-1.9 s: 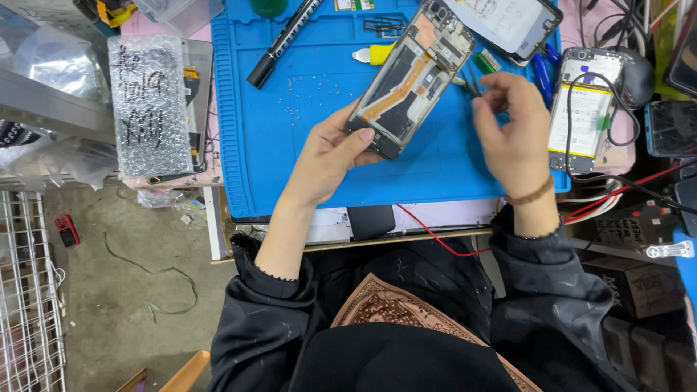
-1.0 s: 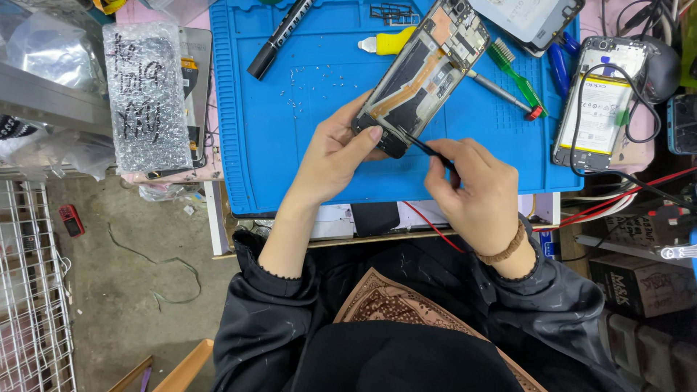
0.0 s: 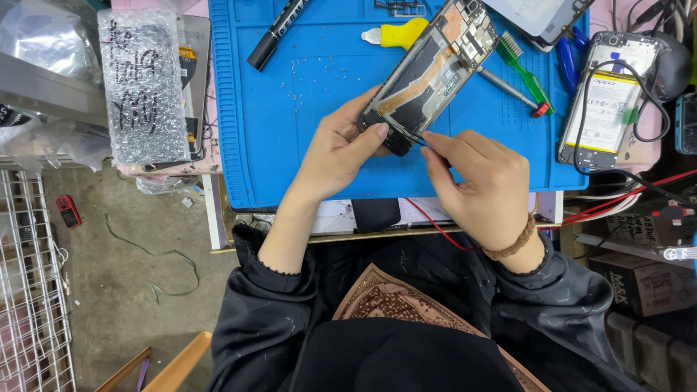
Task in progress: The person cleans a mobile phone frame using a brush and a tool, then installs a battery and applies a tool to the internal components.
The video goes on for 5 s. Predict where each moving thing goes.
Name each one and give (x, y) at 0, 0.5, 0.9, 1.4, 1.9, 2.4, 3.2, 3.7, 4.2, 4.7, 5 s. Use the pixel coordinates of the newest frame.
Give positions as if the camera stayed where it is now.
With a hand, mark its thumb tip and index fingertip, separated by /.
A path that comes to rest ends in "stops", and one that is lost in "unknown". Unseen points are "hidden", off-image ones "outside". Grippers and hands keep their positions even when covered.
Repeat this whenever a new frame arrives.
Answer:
opened phone frame: (428, 75) (428, 76) (428, 77) (424, 78) (422, 81) (417, 80) (413, 80) (410, 77) (415, 75) (413, 70) (406, 68)
black tweezers: (423, 144) (418, 144) (425, 150) (413, 145) (420, 140) (411, 147) (415, 148) (412, 145) (416, 141) (408, 132) (402, 139)
left hand: (384, 127)/(389, 85) (383, 125)/(389, 84) (381, 123)/(382, 84) (382, 125)/(382, 83) (384, 127)/(384, 84) (383, 126)/(381, 85) (388, 129)/(377, 85) (385, 126)/(374, 82) (370, 112)/(376, 77) (370, 112)/(374, 75) (376, 113)/(369, 73)
right hand: (427, 151)/(428, 136) (424, 156)/(424, 141) (431, 158)/(432, 143) (420, 154)/(418, 142) (428, 152)/(426, 137) (418, 157)/(416, 147) (422, 159)/(423, 151) (419, 155)/(420, 151) (424, 152)/(422, 141) (412, 146)/(411, 137) (413, 153)/(410, 136)

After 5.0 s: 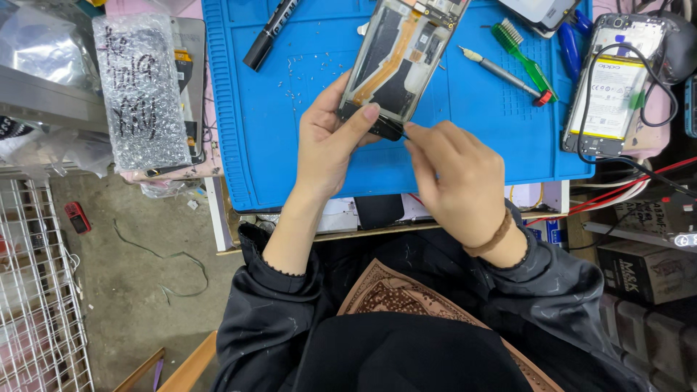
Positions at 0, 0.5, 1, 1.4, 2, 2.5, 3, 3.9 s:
opened phone frame: (403, 58) (408, 60) (400, 63) (413, 72) (424, 77) stops
black tweezers: (401, 133) (427, 143) (415, 135) (424, 135) (428, 134) (428, 135) (426, 139) (431, 137)
left hand: (373, 106)/(365, 65) (363, 96)/(368, 61) (386, 122)/(369, 59) (393, 135)/(377, 71) (389, 139)/(388, 82) (391, 139)/(390, 87) (397, 143)/(389, 85) (391, 129)/(386, 83)
right hand: (413, 146)/(409, 129) (428, 152)/(428, 140) (428, 151)/(425, 138) (442, 150)/(433, 133) (456, 146)/(439, 130) (454, 144)/(437, 129) (448, 155)/(433, 135) (456, 151)/(440, 134)

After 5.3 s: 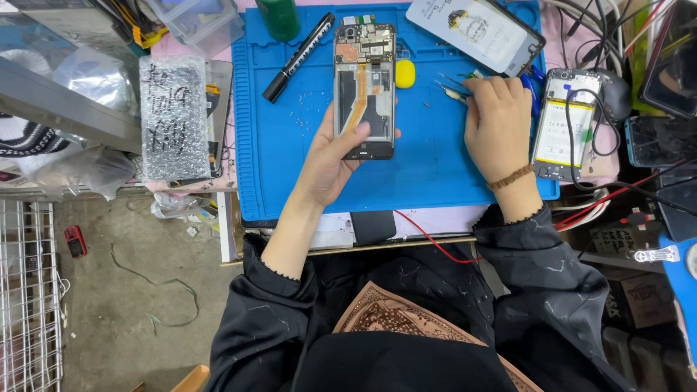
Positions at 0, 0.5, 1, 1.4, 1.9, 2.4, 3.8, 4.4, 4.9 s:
opened phone frame: (365, 93) (394, 108) (389, 129) (381, 149) stops
left hand: (364, 127)/(364, 85) (400, 142)/(400, 118) (388, 159)/(358, 115) (357, 183)/(329, 120) (354, 181)/(330, 132) (363, 179)/(348, 132) (362, 177)/(345, 132) (361, 179)/(354, 139) (368, 178)/(357, 138)
right hand: (472, 97)/(466, 84) (415, 180)/(433, 101) (420, 188)/(436, 97) (425, 185)/(414, 108) (424, 180)/(411, 117) (392, 167)/(377, 140) (374, 149)/(360, 141) (432, 146)/(410, 128) (559, 130)/(561, 111)

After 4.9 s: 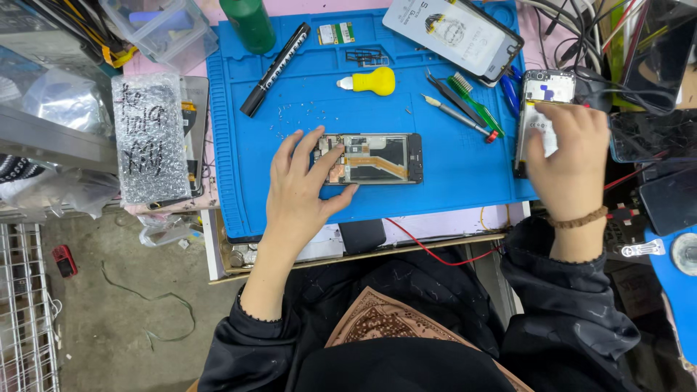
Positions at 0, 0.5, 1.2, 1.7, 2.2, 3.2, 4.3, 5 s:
white battery with yellow edges: hidden hidden (458, 27) (456, 20) (465, 19) (374, 157) (371, 159) (368, 161)
left hand: (354, 188)/(340, 149) (352, 189)/(341, 152) (353, 187)/(335, 147) (353, 188)/(329, 139) (352, 189)/(325, 139) (353, 187)/(339, 159) stops
right hand: (538, 131)/(538, 113) (488, 115)/(487, 94) (455, 43)/(459, 22) (457, 54)/(477, 32) (466, 54)/(495, 12) (387, 188)/(378, 147) (361, 178)/(344, 145) (357, 164)/(340, 142)

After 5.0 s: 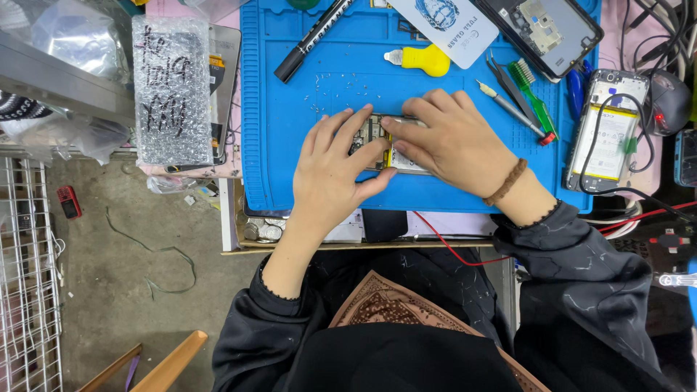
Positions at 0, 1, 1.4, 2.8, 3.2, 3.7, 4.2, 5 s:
small metal shield plate: (540, 25) (540, 25) (540, 25) (540, 25) (540, 25) (544, 10) (549, 10) (377, 129)
black phone back cover: (541, 23) (541, 23) (541, 23) (541, 23) (541, 23) outside (531, 30) (531, 30)
left hand: (392, 171)/(380, 145) (392, 172)/(382, 144) (387, 167)/(377, 130) (369, 142)/(363, 113) (394, 180)/(376, 95) (390, 181)/(369, 97) (383, 167)/(364, 96) (348, 149)/(352, 114)
right hand: (399, 151)/(385, 123) (409, 139)/(384, 126) (425, 137)/(406, 107) (450, 149)/(452, 138) (490, 87)/(473, 65) (524, 44)/outside (544, 8)/outside (396, 145)/(388, 138)

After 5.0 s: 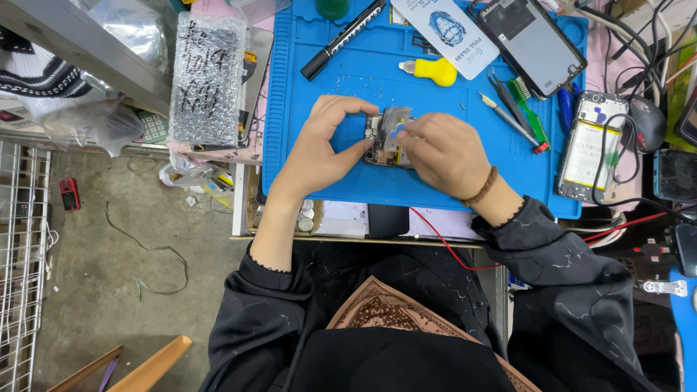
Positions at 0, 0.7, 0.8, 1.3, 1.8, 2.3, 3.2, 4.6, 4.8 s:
small metal shield plate: (393, 128) (388, 136) (387, 137) (384, 140) stops
left hand: (365, 146)/(373, 112) (351, 143)/(371, 113) (356, 142)/(371, 113) (351, 148)/(375, 118) (368, 157)/(379, 113) (369, 163)/(381, 119) (367, 163)/(374, 117) (350, 175)/(363, 161) (350, 176)/(363, 161)
right hand: (407, 147)/(402, 137) (398, 153)/(395, 145) (395, 156)/(391, 146) (404, 161)/(389, 146) (384, 165)/(375, 141) (380, 174)/(371, 136) (381, 160)/(377, 120) stops

